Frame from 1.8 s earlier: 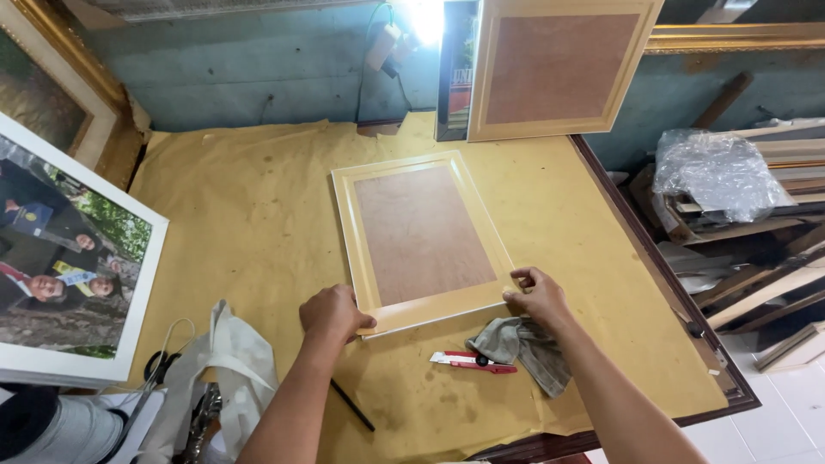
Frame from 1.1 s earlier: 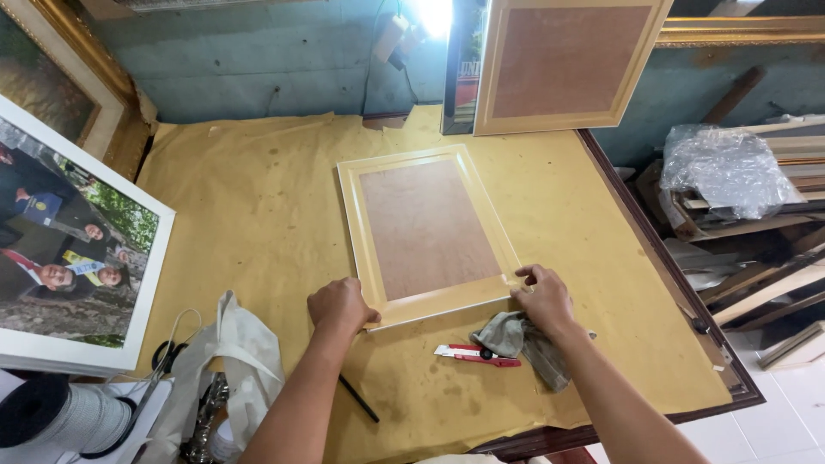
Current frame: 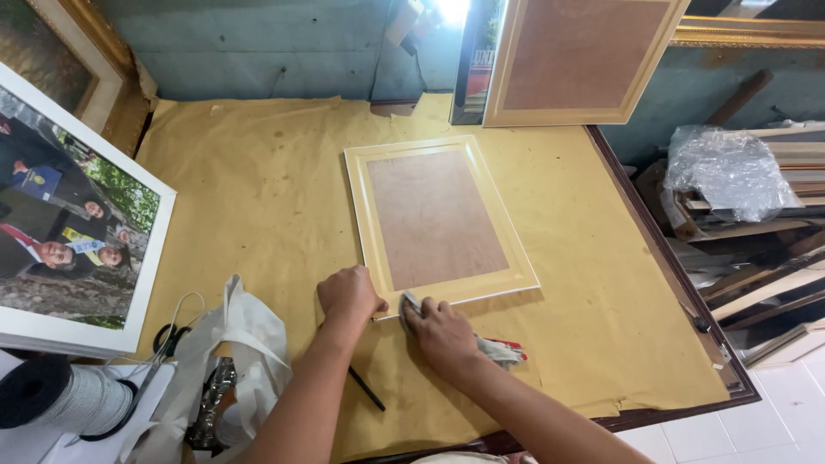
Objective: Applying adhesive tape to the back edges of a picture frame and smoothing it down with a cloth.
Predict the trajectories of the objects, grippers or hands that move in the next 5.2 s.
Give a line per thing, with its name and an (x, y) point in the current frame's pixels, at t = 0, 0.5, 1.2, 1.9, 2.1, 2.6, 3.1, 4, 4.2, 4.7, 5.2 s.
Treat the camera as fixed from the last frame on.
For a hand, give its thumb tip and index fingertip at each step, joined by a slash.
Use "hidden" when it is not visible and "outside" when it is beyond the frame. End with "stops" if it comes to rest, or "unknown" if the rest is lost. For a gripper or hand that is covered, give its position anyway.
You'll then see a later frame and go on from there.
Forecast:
grey cloth: (487, 348) (556, 340) (494, 331) (574, 321) (598, 317) (504, 327) (492, 326) (487, 335) (525, 329) (589, 339) (589, 339)
red utility knife: (508, 348) (508, 348) (508, 348) (508, 348) (508, 348) (508, 348) (508, 348) (508, 348) (508, 348) (508, 348) (447, 340)
left hand: (385, 308)/(364, 289) (382, 309)/(363, 288) (373, 301)/(364, 291) (364, 295)/(363, 291) (363, 294)/(363, 291) (363, 294)/(362, 291) (362, 292)/(362, 291) (371, 309)/(362, 297) (369, 307)/(363, 297) (374, 308)/(363, 294) (364, 306)/(365, 294)
right hand: (416, 335)/(405, 305) (494, 310)/(491, 282) (422, 320)/(419, 292) (499, 298)/(491, 282) (525, 294)/(516, 276) (430, 320)/(414, 296) (410, 321)/(412, 290) (422, 340)/(399, 310) (440, 347)/(435, 306) (504, 334)/(515, 311) (455, 340)/(467, 342)

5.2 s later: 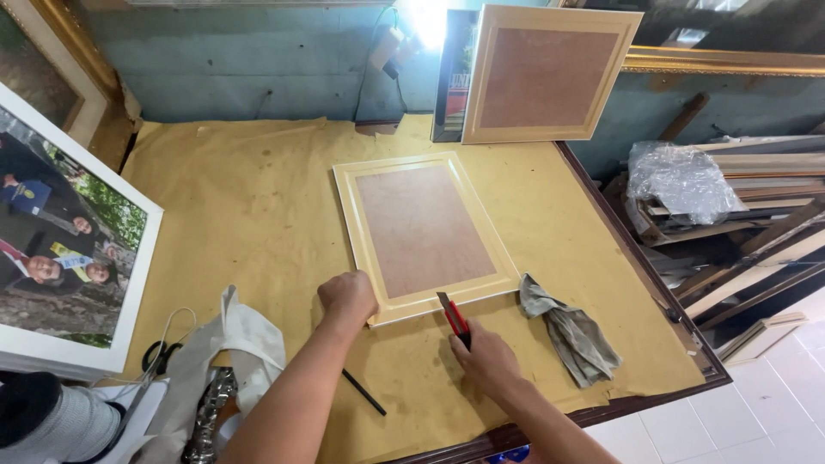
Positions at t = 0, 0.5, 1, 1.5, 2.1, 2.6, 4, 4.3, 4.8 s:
red utility knife: (455, 321) (358, 315) (346, 317) (353, 315) (358, 311) (355, 311) (477, 362) stops
roll of brown adhesive tape: hidden hidden hidden hidden hidden (332, 315) (348, 338) (439, 337) (517, 337)
left hand: (362, 311)/(362, 299) (364, 312)/(361, 299) (361, 306)/(362, 296) (360, 302)/(362, 299) (362, 301)/(363, 297) (363, 287)/(362, 288) (377, 332)/(362, 319) (470, 332)/(455, 305) (549, 364)/(549, 320)
right hand: (453, 337)/(464, 339) (397, 330)/(398, 298) (390, 332)/(392, 303) (390, 331)/(392, 304) (389, 328)/(390, 313) (376, 326)/(386, 305) (425, 329)/(421, 310) (461, 298)/(427, 332) (544, 300)/(527, 298)

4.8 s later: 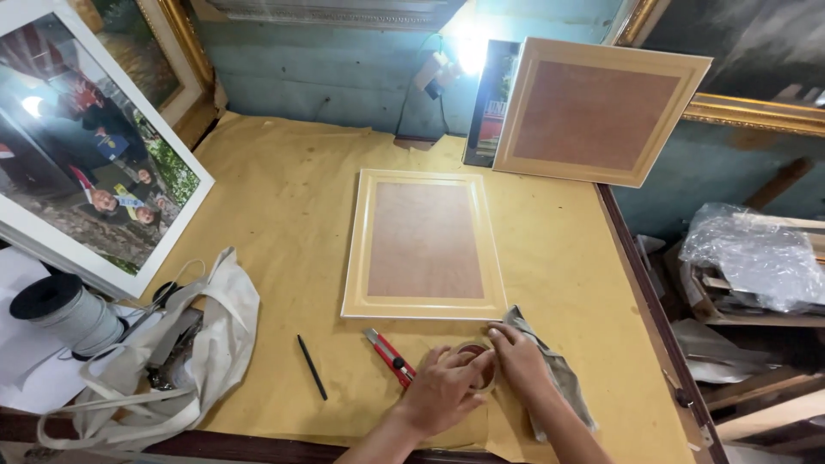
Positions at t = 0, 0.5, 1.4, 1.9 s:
white picture frame with brown taped backing: (423, 241) (422, 244) (430, 219) (505, 198)
left hand: (485, 400)/(493, 352) (372, 295)/(339, 277) (356, 179)/(363, 193) (476, 172)/(510, 201)
right hand: (494, 331)/(485, 326) (497, 287)/(500, 284) (456, 281)/(465, 279) (505, 109)/(509, 137)

